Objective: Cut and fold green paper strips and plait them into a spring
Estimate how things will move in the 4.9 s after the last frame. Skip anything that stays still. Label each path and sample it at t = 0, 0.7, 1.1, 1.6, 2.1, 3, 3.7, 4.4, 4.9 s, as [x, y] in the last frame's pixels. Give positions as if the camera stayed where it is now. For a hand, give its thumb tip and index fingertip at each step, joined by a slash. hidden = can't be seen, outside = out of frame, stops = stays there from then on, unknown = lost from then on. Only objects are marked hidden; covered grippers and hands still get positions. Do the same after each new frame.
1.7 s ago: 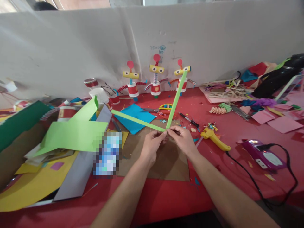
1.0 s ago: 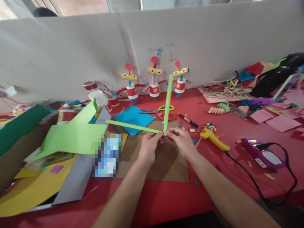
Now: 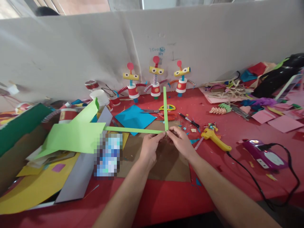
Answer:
right hand: [167, 131]/[168, 135] [170, 130]/[169, 133] [169, 130]/[168, 133] [169, 130]/[168, 132] [168, 131]/[168, 132] [166, 133]/[165, 133] [164, 134]/[161, 129] [167, 132]/[165, 133] [167, 131]/[168, 135]

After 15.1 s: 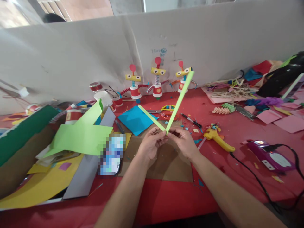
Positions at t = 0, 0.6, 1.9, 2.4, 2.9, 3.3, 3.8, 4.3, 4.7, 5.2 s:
right hand: [167, 134]/[165, 131] [169, 131]/[167, 134] [168, 132]/[168, 134] [168, 135]/[166, 132] [169, 131]/[167, 130] [170, 130]/[170, 133] [173, 126]/[171, 131] [169, 131]/[167, 132] stops

